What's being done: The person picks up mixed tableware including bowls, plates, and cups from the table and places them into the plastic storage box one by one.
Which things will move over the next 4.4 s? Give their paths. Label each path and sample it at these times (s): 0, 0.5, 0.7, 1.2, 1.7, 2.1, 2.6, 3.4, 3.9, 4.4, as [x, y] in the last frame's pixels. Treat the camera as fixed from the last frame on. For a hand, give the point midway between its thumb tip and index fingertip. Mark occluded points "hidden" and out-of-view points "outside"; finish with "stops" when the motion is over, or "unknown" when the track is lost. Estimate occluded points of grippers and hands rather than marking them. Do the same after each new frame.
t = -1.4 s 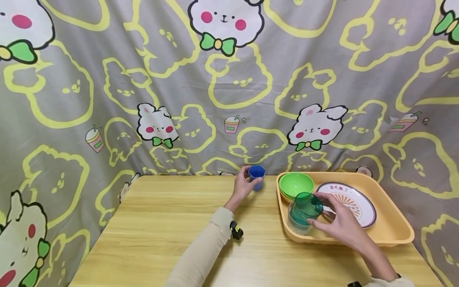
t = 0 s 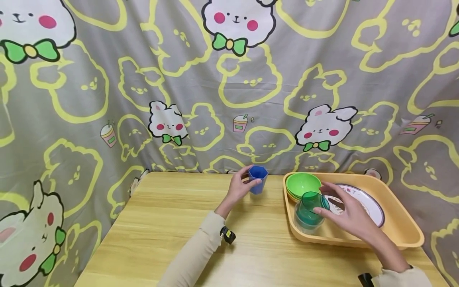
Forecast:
blue hexagonal cup: [257, 179] [258, 184] [257, 184] [258, 186] [264, 192] [265, 194] [267, 195] [277, 193] [300, 187] [316, 185]
left hand: [257, 174] [257, 179] [257, 180] [257, 182] [262, 188] [263, 189] [263, 191] [256, 185] [242, 184] [230, 187]
right hand: [320, 197] [309, 188] [304, 185] [290, 181] [276, 182] [271, 189] [269, 192] [280, 189] [306, 184] [325, 182]

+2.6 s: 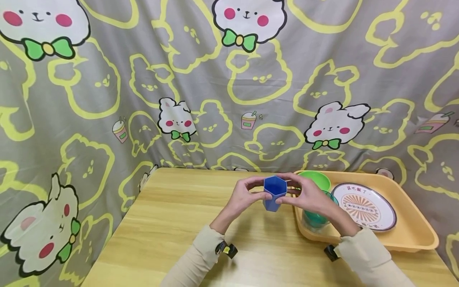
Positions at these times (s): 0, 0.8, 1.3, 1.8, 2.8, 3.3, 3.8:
blue hexagonal cup: [275, 193] [286, 191] [309, 186] [326, 183] [330, 198] [325, 203] [323, 206]
left hand: [272, 188] [264, 182] [250, 181] [238, 184] [220, 191] [217, 192] [214, 192]
right hand: [277, 189] [289, 187] [315, 182] [335, 181] [337, 198] [334, 202] [331, 204]

